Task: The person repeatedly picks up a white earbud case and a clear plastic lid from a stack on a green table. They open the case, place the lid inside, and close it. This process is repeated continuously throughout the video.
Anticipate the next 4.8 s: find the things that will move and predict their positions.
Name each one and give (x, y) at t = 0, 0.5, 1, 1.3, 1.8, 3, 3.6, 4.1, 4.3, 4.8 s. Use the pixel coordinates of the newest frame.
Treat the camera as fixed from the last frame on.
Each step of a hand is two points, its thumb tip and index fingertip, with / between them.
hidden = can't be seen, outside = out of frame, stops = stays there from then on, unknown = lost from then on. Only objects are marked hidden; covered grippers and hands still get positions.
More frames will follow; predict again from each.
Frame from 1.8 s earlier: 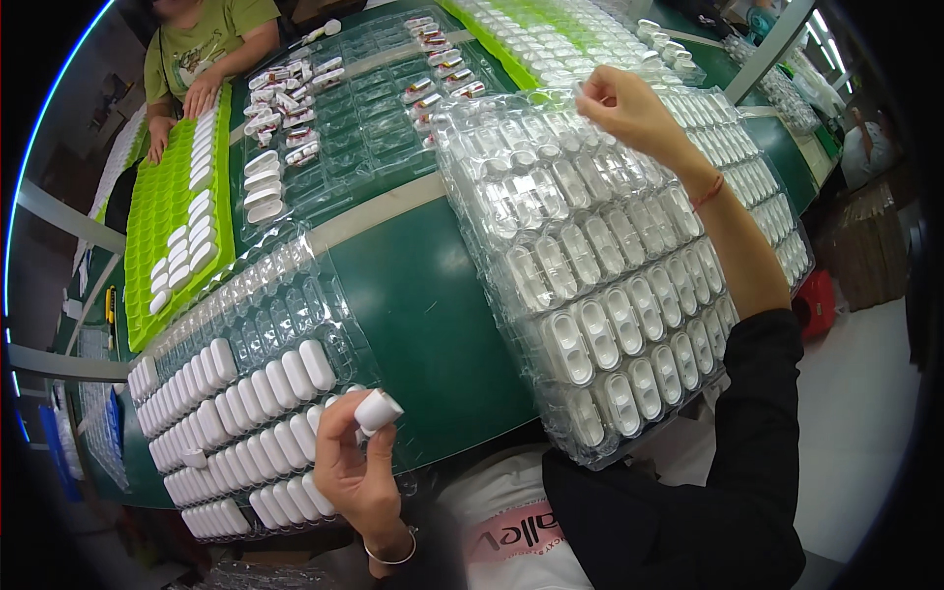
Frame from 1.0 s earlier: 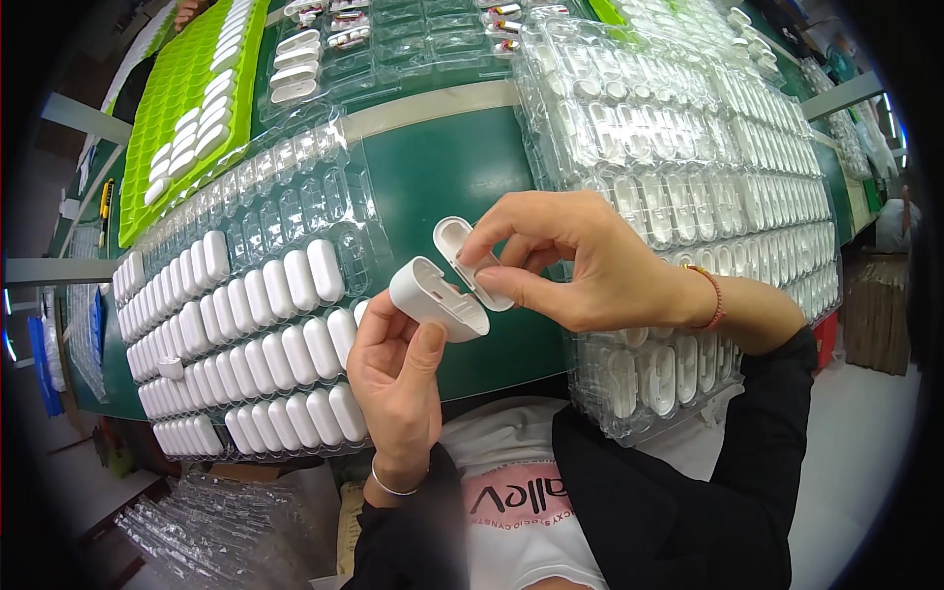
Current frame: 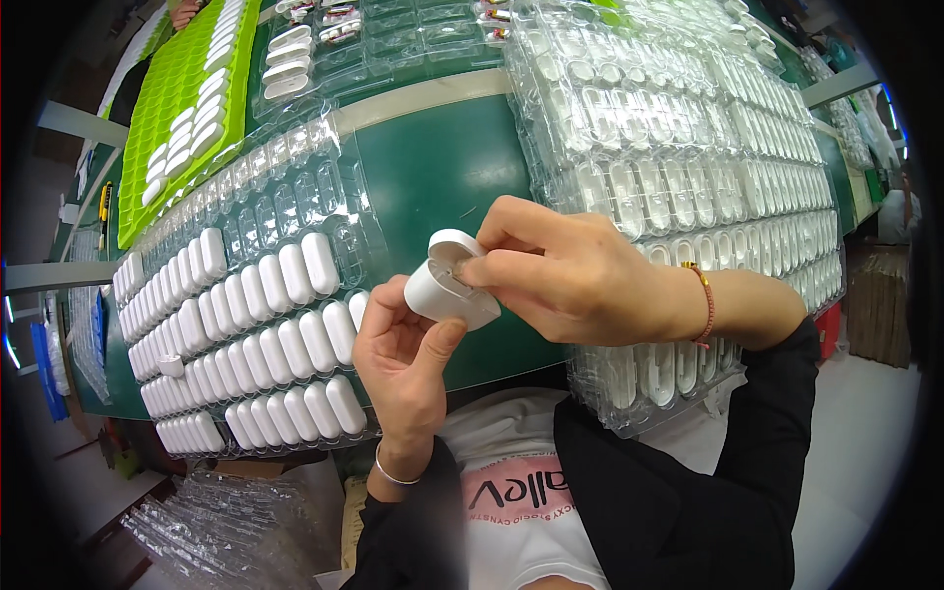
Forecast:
white earbud case body: (448, 296) (425, 312) (340, 138) (301, 9) (293, 30) (288, 43) stops
white earbud case lid: (459, 248) (420, 260) (333, 105) outside (287, 17) (286, 28) stops
white earbud case body: (212, 252) (212, 252) (212, 252) (212, 252) (212, 252) (338, 340) (471, 305) (430, 289) (439, 293) (445, 294)
white earbud case lid: hidden hidden hidden hidden hidden hidden (492, 198) (455, 231) (456, 231) (460, 237)
left hand: (458, 323)/(429, 283) (420, 338)/(400, 281) (381, 346)/(362, 312) (376, 370)/(358, 348) (330, 366)/(310, 351) (345, 357)/(311, 321) (477, 331)/(452, 281) (445, 313)/(392, 258) (455, 318)/(404, 263) (457, 320)/(408, 263)
right hand: (499, 281)/(477, 274) (476, 290)/(435, 276) (386, 140)/(380, 134) (328, 5)/(320, 3) (324, 12)/(315, 14) (716, 71)/(728, 79) (514, 206)/(500, 190) (493, 275)/(459, 235) (490, 274)/(459, 239) (494, 277)/(461, 244)

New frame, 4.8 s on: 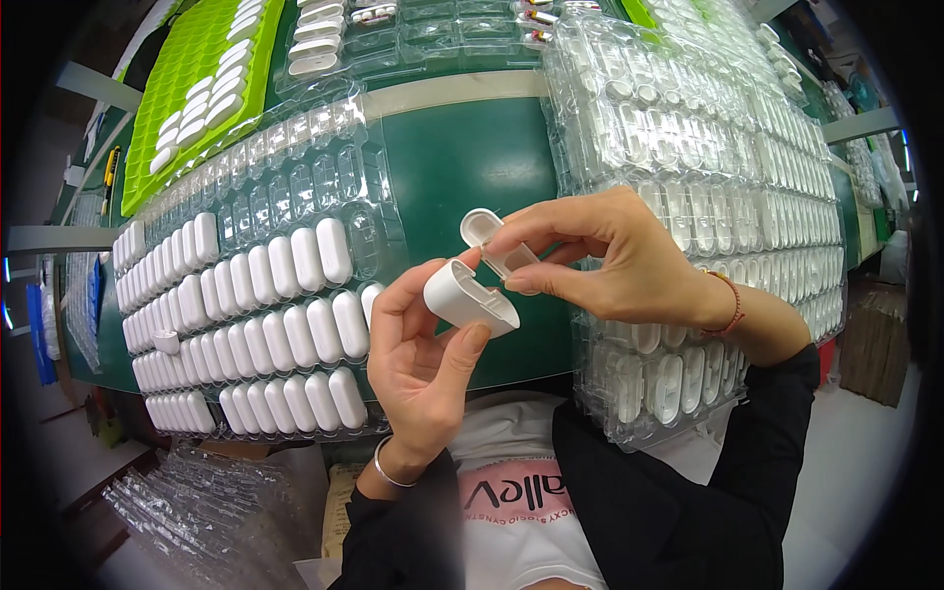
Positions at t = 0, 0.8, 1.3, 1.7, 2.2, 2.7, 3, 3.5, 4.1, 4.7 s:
white earbud case body: (470, 298) (473, 297) (474, 299) (479, 324) (402, 304) (364, 48) stops
white earbud case lid: (497, 243) (491, 250) (492, 251) (488, 271) (402, 256) (360, 31) (367, 34) stops
white earbud case body: (205, 237) (205, 237) (205, 237) (205, 237) (205, 237) (205, 237) (205, 237) (193, 224) (518, 348) (422, 310)
left hand: (479, 326)/(433, 262) (472, 315)/(435, 252) (480, 321)/(441, 263) (478, 349)/(447, 293) (427, 325)/(385, 287) (359, 353)/(327, 336) (252, 313)/(249, 307) (194, 242)/(165, 213) (518, 359)/(511, 336) (437, 329)/(399, 289)
right hand: (522, 286)/(492, 248) (517, 283)/(498, 268) (517, 292)/(507, 281) (525, 304)/(510, 294) (464, 321)/(444, 305) (388, 42)/(384, 44) (406, 51)/(405, 49) (757, 61)/(747, 56) (757, 98)/(761, 103) (479, 282)/(475, 238)

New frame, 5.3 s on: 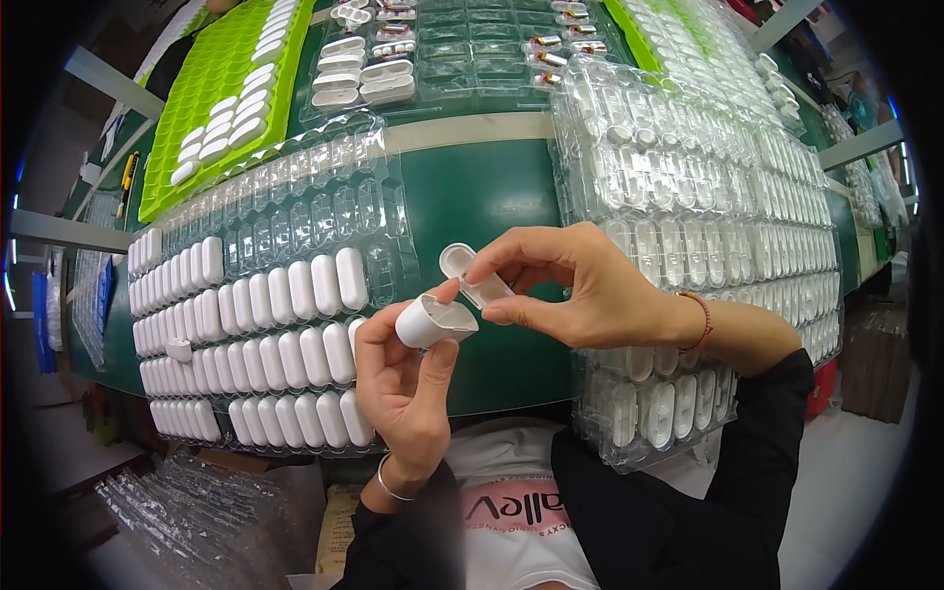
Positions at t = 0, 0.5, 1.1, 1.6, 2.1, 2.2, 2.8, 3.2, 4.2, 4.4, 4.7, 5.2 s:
white earbud case body: (435, 322) (443, 322) (437, 325) (424, 320) (452, 317) (454, 316) (458, 319) (460, 333) (395, 56) (387, 59) stops
white earbud case lid: (472, 274) (475, 272) (474, 278) (474, 275) (471, 275) (472, 273) (468, 273) (466, 286) (393, 40) (386, 46) stops
white earbud case body: (212, 258) (212, 258) (212, 258) (212, 258) (212, 258) (212, 258) (212, 258) (212, 258) (212, 258) (212, 258) (212, 258) (293, 324)
left hand: (445, 338)/(411, 302) (451, 339)/(418, 302) (445, 346)/(411, 302) (429, 340)/(404, 293) (445, 331)/(431, 288) (450, 332)/(432, 286) (459, 342)/(434, 293) (462, 352)/(432, 297) (320, 379)/(303, 366) (294, 377)/(281, 362) (208, 276)/(196, 269) (283, 345)/(257, 299)
right hand: (497, 313)/(475, 281) (498, 314)/(477, 282) (497, 318)/(478, 290) (497, 311)/(475, 287) (496, 303)/(479, 288) (496, 303)/(479, 288) (497, 308)/(488, 298) (507, 309)/(492, 305) (416, 54)/(409, 51) (397, 52)/(397, 55) (537, 20)/(525, 23) (748, 162)/(750, 165)

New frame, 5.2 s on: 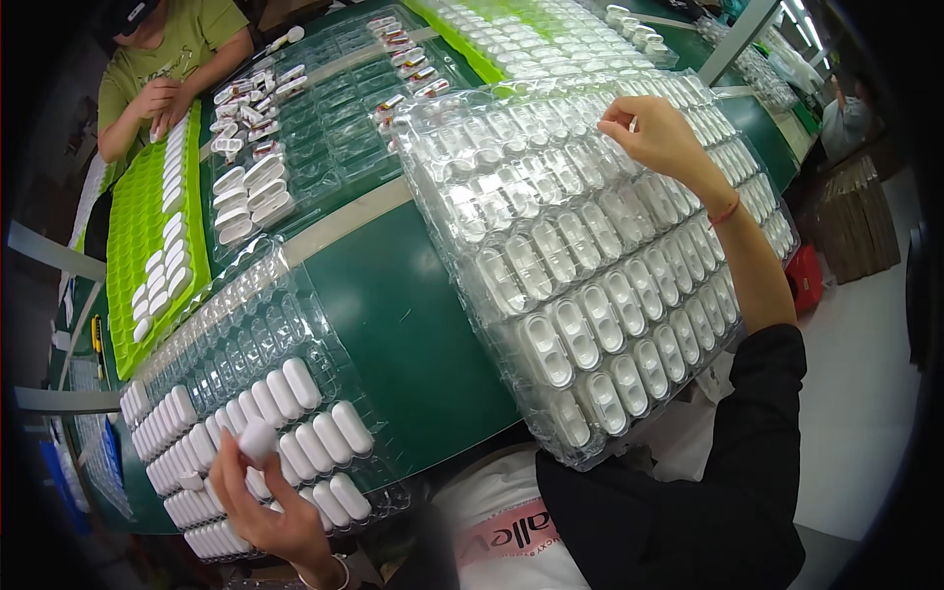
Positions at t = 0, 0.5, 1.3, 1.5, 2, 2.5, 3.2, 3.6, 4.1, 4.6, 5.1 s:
white earbud case body: (257, 440) (376, 447) (381, 387) (382, 388) (357, 398) (369, 397) (380, 389) (381, 387) (381, 386) (387, 401) (370, 417)
white earbud case lid: hidden hidden (377, 356) (377, 354) (372, 356) (378, 360) (374, 356) (374, 351) (378, 349) (384, 368) (349, 385)
left hand: (257, 458)/(222, 429) (384, 450)/(354, 433) (382, 406)/(364, 374) (384, 406)/(366, 375) (359, 416)/(326, 374) (372, 416)/(339, 375) (383, 409)/(360, 371) (390, 408)/(363, 378) (386, 406)/(362, 378) (411, 413)/(373, 392) (381, 431)/(351, 407)
right hand: (608, 122)/(614, 123) (621, 119)/(628, 125) (406, 366)/(385, 357) (410, 365)/(386, 360) (406, 384)/(379, 363) (410, 382)/(389, 362) (411, 368)/(388, 363) (414, 369)/(394, 363) (414, 373)/(397, 367) (433, 384)/(420, 378) (399, 393)/(360, 394)

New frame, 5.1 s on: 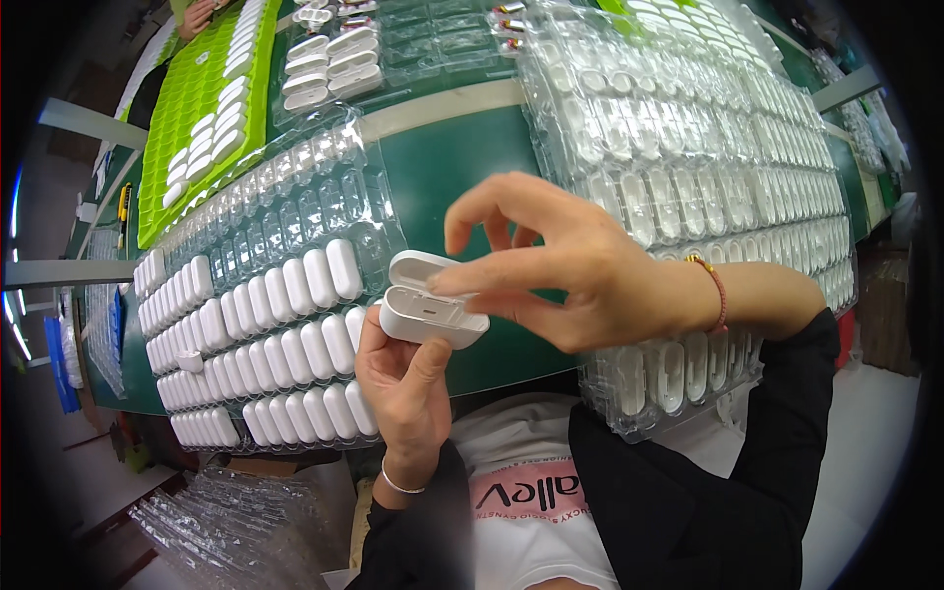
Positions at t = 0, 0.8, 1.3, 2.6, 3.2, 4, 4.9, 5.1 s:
white earbud case body: (432, 319) (398, 10) (357, 33) stops
white earbud case lid: (426, 273) outside (340, 23) (353, 17) stops
white earbud case body: (201, 277) (201, 277) (201, 277) (525, 327) (486, 325) (465, 316) (465, 312) (479, 307)
white earbud case lid: hidden hidden hidden hidden (737, 107) (485, 260) stops
left hand: (443, 339)/(410, 303) (358, 367)/(341, 343) (321, 381)/(314, 380) (516, 345)/(519, 316) (489, 341)/(475, 314) (473, 335)/(431, 297) (448, 333)/(427, 285) (458, 323)/(444, 277)
right hand: (484, 298)/(446, 285) (412, 5)/(414, 0) (381, 17)/(372, 24) (759, 128)/(765, 131) (733, 103)/(726, 109) (512, 291)/(483, 264) (511, 283)/(485, 262) (507, 284)/(488, 271)

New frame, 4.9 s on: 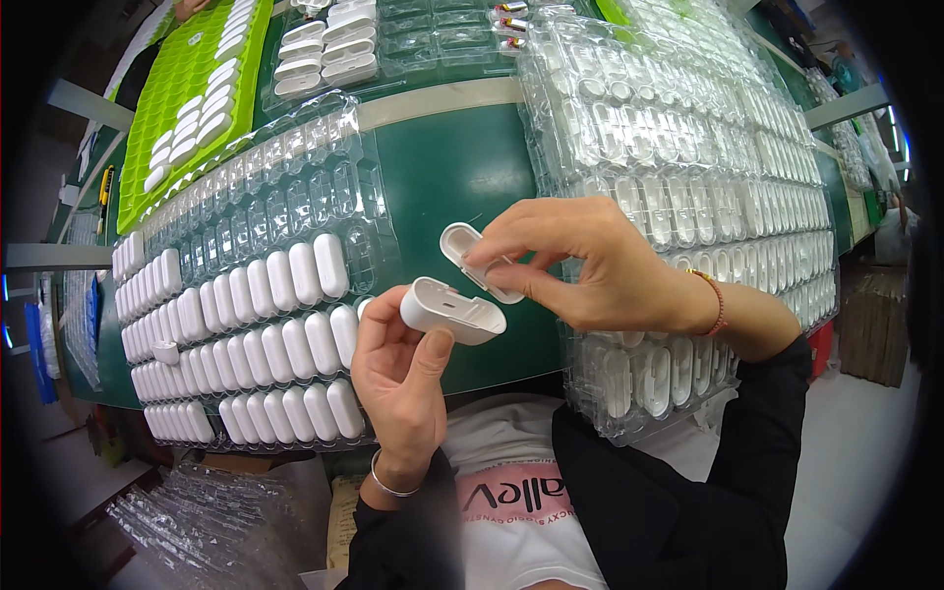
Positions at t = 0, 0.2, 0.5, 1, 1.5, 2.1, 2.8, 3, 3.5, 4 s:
white earbud case body: (451, 311) (465, 306) (467, 307) (466, 306) (464, 322) (466, 330) (372, 83) (409, 47) (407, 55) (407, 55)
white earbud case lid: (478, 260) (476, 261) (472, 257) (476, 265) (466, 273) (460, 281) (373, 56) (402, 29) (403, 39) (403, 39)
white earbud case body: (170, 270) (170, 270) (170, 270) (170, 270) (170, 270) (170, 270) (170, 270) (170, 270) (170, 270) (149, 259)
left hand: (434, 332)/(413, 282) (444, 322)/(429, 275) (458, 328)/(429, 282) (468, 326)/(434, 289) (449, 341)/(429, 292) (463, 352)/(435, 312) (356, 362)/(320, 330) (347, 365)/(315, 339) (171, 302)/(165, 296) (146, 277)/(131, 252)
right hand: (500, 282)/(475, 261) (497, 284)/(478, 269) (507, 289)/(485, 275) (517, 302)/(497, 287) (515, 288)/(486, 290) (496, 315)/(482, 296) (403, 84)/(409, 83) (427, 40)/(427, 38) (463, 62)/(461, 59) (773, 126)/(769, 127)

